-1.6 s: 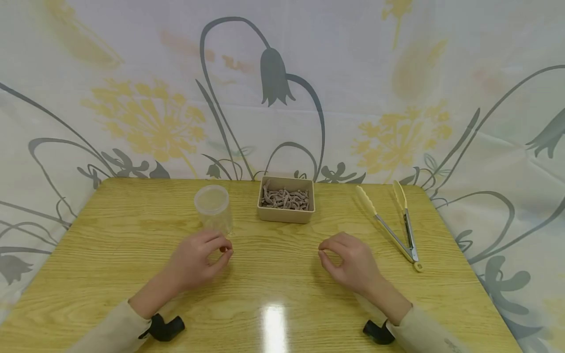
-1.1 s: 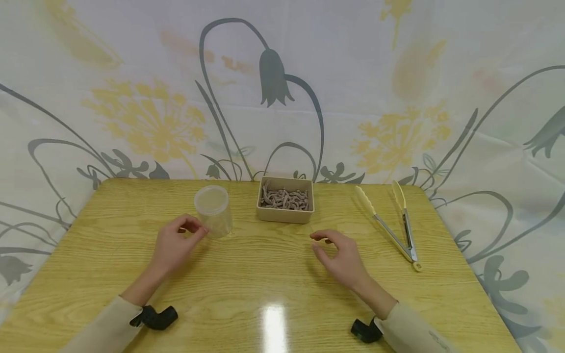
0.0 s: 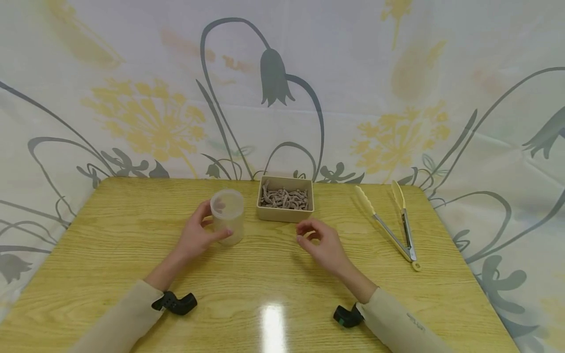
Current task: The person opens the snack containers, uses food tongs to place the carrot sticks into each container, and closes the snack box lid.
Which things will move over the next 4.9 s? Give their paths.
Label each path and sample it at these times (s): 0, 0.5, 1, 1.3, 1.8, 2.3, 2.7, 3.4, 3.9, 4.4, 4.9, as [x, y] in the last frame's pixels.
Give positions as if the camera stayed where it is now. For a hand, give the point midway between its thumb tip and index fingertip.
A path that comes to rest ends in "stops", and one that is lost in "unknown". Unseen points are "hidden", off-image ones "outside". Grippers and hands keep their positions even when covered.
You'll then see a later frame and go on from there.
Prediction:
clear plastic jar: [229, 220] [255, 233] [267, 240] [269, 241] [273, 245] [274, 246] [277, 249] [277, 252] [275, 246] [274, 249] [275, 252]
clear round lid: [227, 204] [260, 220] [281, 229] [286, 230] [291, 230] [293, 231] [293, 232] [295, 234] [293, 233] [293, 235] [294, 239]
left hand: [229, 215] [256, 230] [273, 239] [278, 239] [282, 243] [283, 246] [286, 247] [285, 250] [283, 245] [282, 247] [282, 250]
right hand: [299, 233] [292, 224] [282, 225] [282, 225] [284, 223] [284, 225] [285, 224] [284, 232] [287, 226] [288, 227] [290, 238]

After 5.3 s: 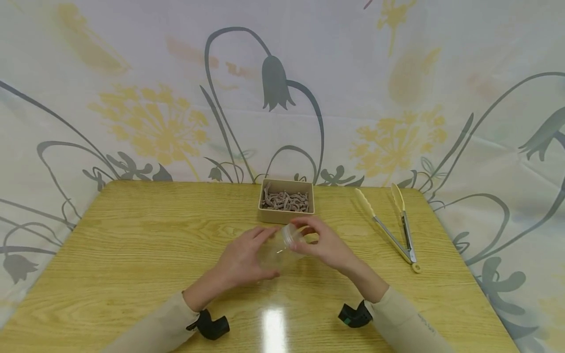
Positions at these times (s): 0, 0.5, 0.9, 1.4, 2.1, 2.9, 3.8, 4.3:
clear plastic jar: [275, 250] [275, 250] [275, 251] [271, 244] [264, 236] stops
clear round lid: [294, 238] [294, 237] [294, 240] [309, 234] [337, 234] stops
left hand: [282, 250] [281, 249] [281, 251] [272, 243] [268, 233] [267, 233] [270, 231] [273, 226]
right hand: [293, 233] [292, 229] [293, 237] [308, 233] [331, 231] [336, 224] [334, 223] [342, 216]

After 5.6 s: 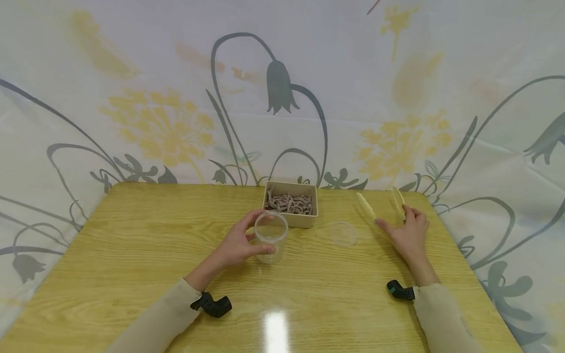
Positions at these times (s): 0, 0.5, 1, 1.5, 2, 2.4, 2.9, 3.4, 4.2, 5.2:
yellow-tipped metal tongs: [396, 229] [396, 229] [395, 226] [394, 225] [394, 224] [391, 219] [373, 207] [354, 203] [336, 202] [328, 198]
right hand: [393, 211] [390, 215] [389, 215] [390, 215] [387, 214] [384, 210] [362, 201] [340, 198] [320, 199] [312, 201]

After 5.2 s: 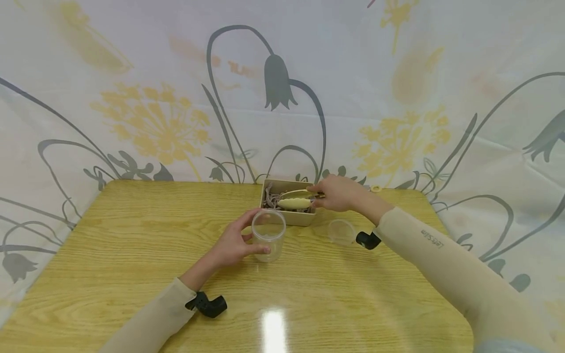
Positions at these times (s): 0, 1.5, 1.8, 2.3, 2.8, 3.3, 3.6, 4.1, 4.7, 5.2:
yellow-tipped metal tongs: [327, 196] [340, 180] [344, 178] [341, 180] [333, 199] [332, 201] [331, 201] [328, 203] [325, 203] [314, 201]
bunch of brownish snack sticks: hidden [286, 187] [286, 183] [278, 185] [267, 209] [268, 210] [267, 211] [265, 218] [265, 220] [265, 224]
right hand: [310, 198] [326, 180] [328, 177] [328, 181] [319, 201] [317, 203] [316, 202] [311, 206] [309, 206] [301, 211]

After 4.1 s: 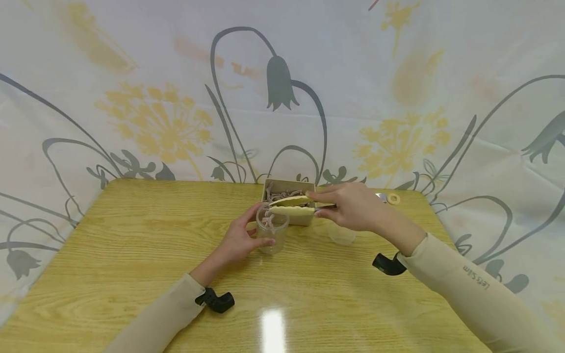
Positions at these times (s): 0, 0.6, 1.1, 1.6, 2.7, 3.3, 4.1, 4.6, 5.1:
yellow-tipped metal tongs: [328, 203] [326, 203] [315, 201] [317, 199] [323, 198] [326, 196] [335, 192] [327, 192] [329, 191]
bunch of brownish snack sticks: [267, 218] [267, 219] [266, 223] [269, 226] [273, 240] stops
right hand: [312, 205] [310, 206] [302, 210] [302, 210] [308, 205] [314, 201] [326, 196] [317, 198] [319, 195]

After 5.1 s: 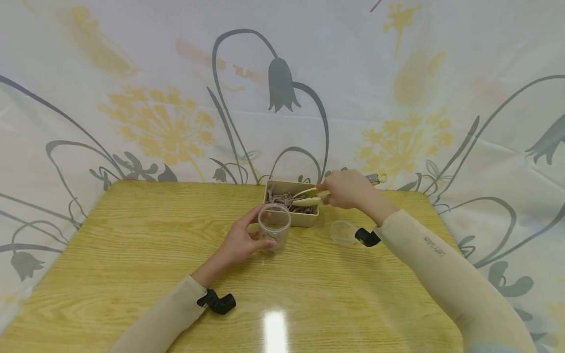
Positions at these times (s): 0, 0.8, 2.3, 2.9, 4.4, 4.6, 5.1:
yellow-tipped metal tongs: [331, 192] [338, 182] [315, 200] [302, 198] [328, 187] [333, 182] [331, 186]
bunch of brownish snack sticks: [292, 204] [289, 184] [268, 215] [269, 224] hidden hidden hidden
right hand: [321, 196] [324, 185] [301, 209] [296, 215] [314, 196] [319, 189] [320, 190]

